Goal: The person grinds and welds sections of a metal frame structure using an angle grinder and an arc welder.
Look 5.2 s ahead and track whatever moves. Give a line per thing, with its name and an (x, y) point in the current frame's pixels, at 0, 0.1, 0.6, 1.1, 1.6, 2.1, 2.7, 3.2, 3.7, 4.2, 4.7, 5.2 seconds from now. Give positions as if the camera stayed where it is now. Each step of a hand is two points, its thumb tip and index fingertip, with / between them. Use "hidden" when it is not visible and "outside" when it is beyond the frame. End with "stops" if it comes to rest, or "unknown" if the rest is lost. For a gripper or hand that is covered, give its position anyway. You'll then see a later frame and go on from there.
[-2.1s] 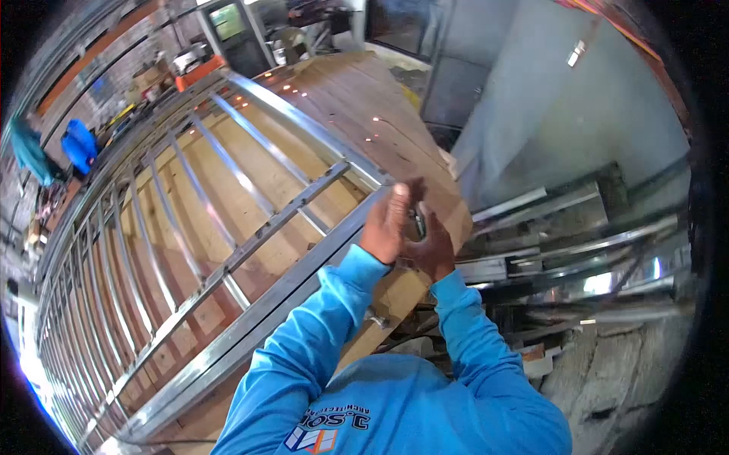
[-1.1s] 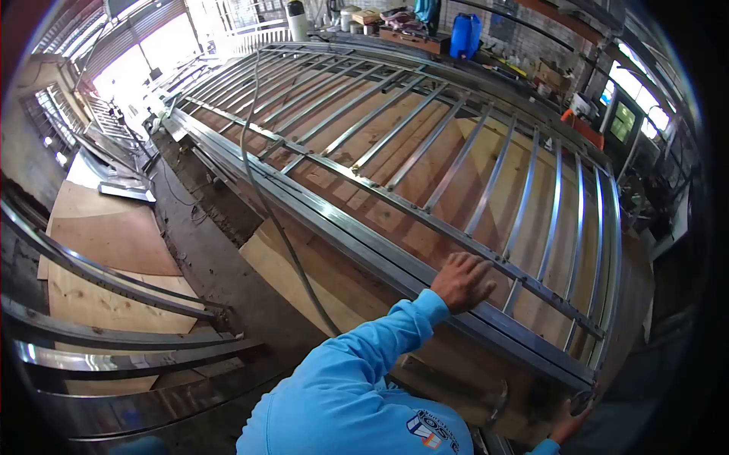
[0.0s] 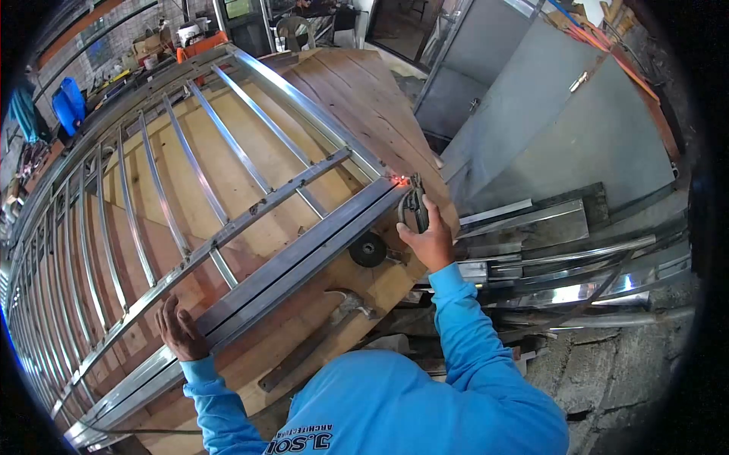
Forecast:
black welding electrode holder with cable: (413, 208) (412, 207) (419, 221) (451, 227) (475, 343) (413, 425) outside hidden hidden hidden hidden hidden
left hand: (181, 310)/(173, 297) (181, 310)/(173, 297) (182, 308)/(173, 297) (174, 336)/(160, 327) (157, 355)/(153, 356) (160, 357)/(152, 353) (138, 420)/(132, 414) outside unknown
right hand: (400, 227)/(426, 196) (399, 226)/(424, 195) (400, 230)/(413, 227) (437, 242)/(458, 216) (465, 363)/(487, 332) (403, 446)/(426, 405) outside unknown

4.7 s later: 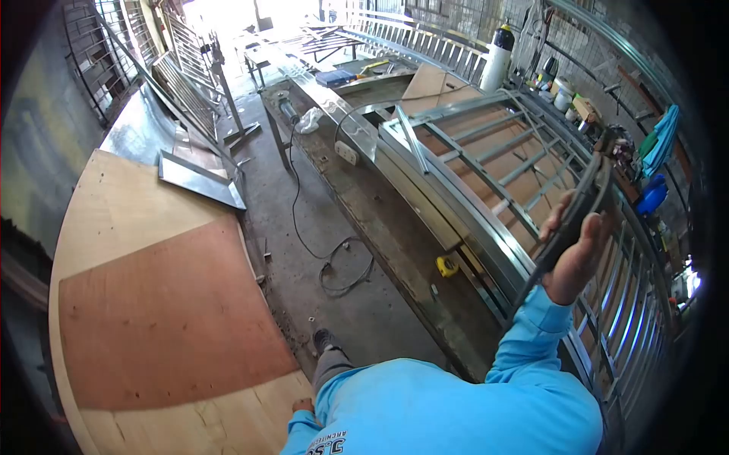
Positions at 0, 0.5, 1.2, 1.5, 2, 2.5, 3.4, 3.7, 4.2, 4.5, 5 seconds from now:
black welding electrode holder with cable: (582, 205) (434, 64) (422, 110) (404, 108) (398, 119) (392, 125) stops
short square metal tube: (411, 139) (411, 139) (411, 139) (415, 141) (373, 103) (354, 84) stops
left hand: (311, 398)/(308, 399) (267, 264)/(265, 267) (380, 121)/(385, 115) (402, 118)/(405, 117) (347, 114)/(346, 113) (354, 105)/(357, 105) (381, 77)/(392, 89) (378, 69)/(393, 82) (389, 82)/(403, 97) (390, 90)/(403, 104) (385, 73)/(400, 88)
right hand: (604, 220)/(602, 182) (439, 55)/(445, 60) (401, 107)/(436, 118) (376, 104)/(416, 118) (377, 122)/(408, 121) (374, 127)/(404, 125) stops

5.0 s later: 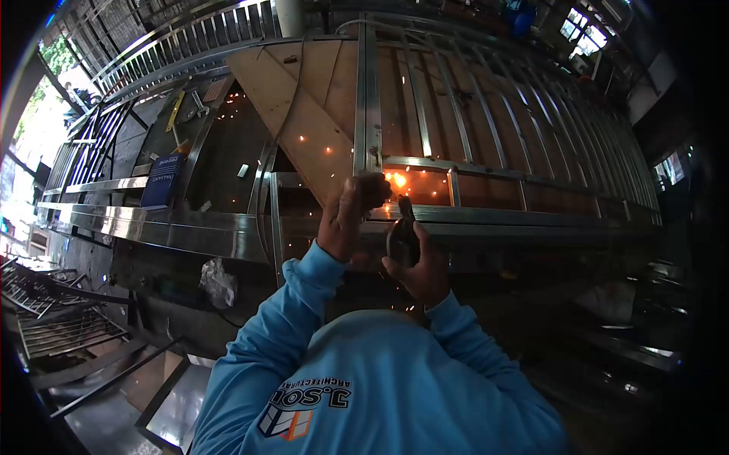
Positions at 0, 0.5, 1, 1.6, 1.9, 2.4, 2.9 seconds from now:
black welding electrode holder with cable: (402, 237) (395, 239) (399, 246) (393, 242) (392, 242) (394, 243) (388, 243)
left hand: (347, 180)/(380, 179) (354, 181)/(388, 183) (386, 204)/(410, 205) (335, 174)/(371, 176) (352, 182)/(386, 186) (354, 185)/(388, 187) (339, 177)/(377, 181)
right hand: (386, 263)/(417, 222) (380, 265)/(411, 223) (381, 262)/(406, 224) (378, 267)/(408, 226) (377, 267)/(406, 226) (379, 268)/(408, 226) (375, 269)/(402, 228)

